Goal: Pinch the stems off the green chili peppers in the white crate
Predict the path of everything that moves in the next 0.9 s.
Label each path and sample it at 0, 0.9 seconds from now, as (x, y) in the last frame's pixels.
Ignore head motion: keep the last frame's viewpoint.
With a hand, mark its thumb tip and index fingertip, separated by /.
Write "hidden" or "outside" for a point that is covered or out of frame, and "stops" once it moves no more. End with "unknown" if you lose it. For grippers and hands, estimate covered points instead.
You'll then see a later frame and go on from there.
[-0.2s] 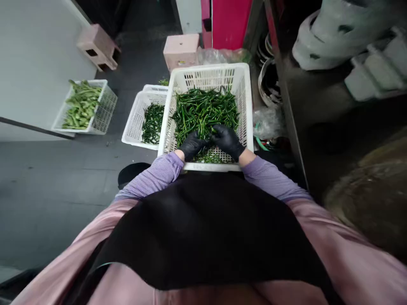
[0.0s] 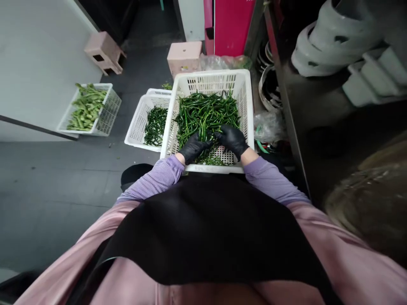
left hand: (219, 143)/(215, 135) (218, 151)/(216, 143)

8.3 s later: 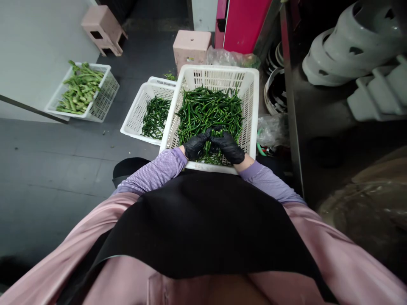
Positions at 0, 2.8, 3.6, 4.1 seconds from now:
handful of green chili peppers: (215, 134) (229, 135) (248, 122) (238, 126)
left hand: (214, 129)/(221, 132) (218, 136)/(214, 140) unknown
right hand: (206, 136)/(210, 135) (224, 126)/(224, 125) (249, 102)/(246, 111) (238, 113)/(237, 115)

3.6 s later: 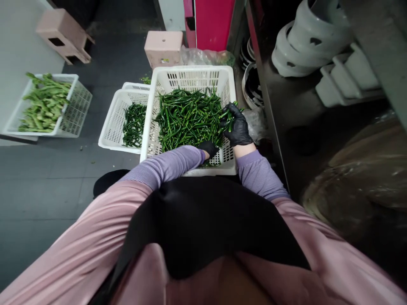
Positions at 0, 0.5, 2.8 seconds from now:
handful of green chili peppers: (228, 121) (219, 126) (201, 142)
right hand: (226, 101)/(224, 110) (216, 113)/(217, 115) (201, 145)/(202, 138)

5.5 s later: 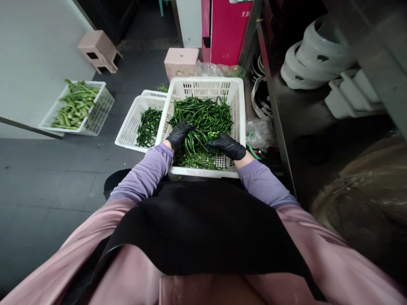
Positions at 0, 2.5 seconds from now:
handful of green chili peppers: (210, 141) (207, 149)
left hand: (196, 123)/(193, 127) (203, 136)/(196, 140)
right hand: (204, 144)/(205, 139) (201, 149)/(207, 150)

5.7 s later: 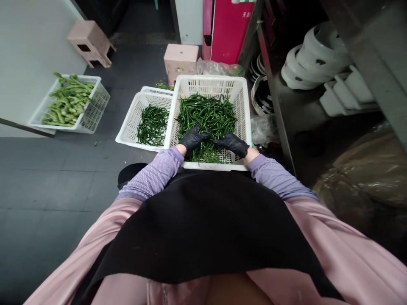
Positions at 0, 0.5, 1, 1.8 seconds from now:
left hand: (216, 133)/(209, 132) (210, 132)/(206, 130) (215, 137)/(208, 138) (206, 124)/(201, 127)
right hand: (209, 142)/(215, 142) (210, 131)/(215, 136) (213, 127)/(217, 128) (215, 136)/(223, 140)

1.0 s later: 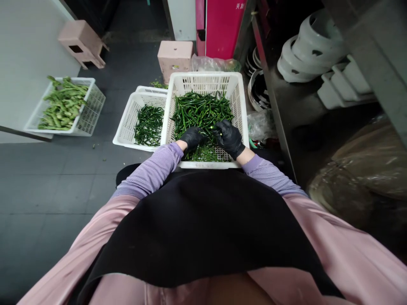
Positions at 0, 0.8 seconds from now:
left hand: (212, 136)/(205, 137) (202, 123)/(197, 126)
right hand: (210, 126)/(214, 126) (211, 134)/(220, 138)

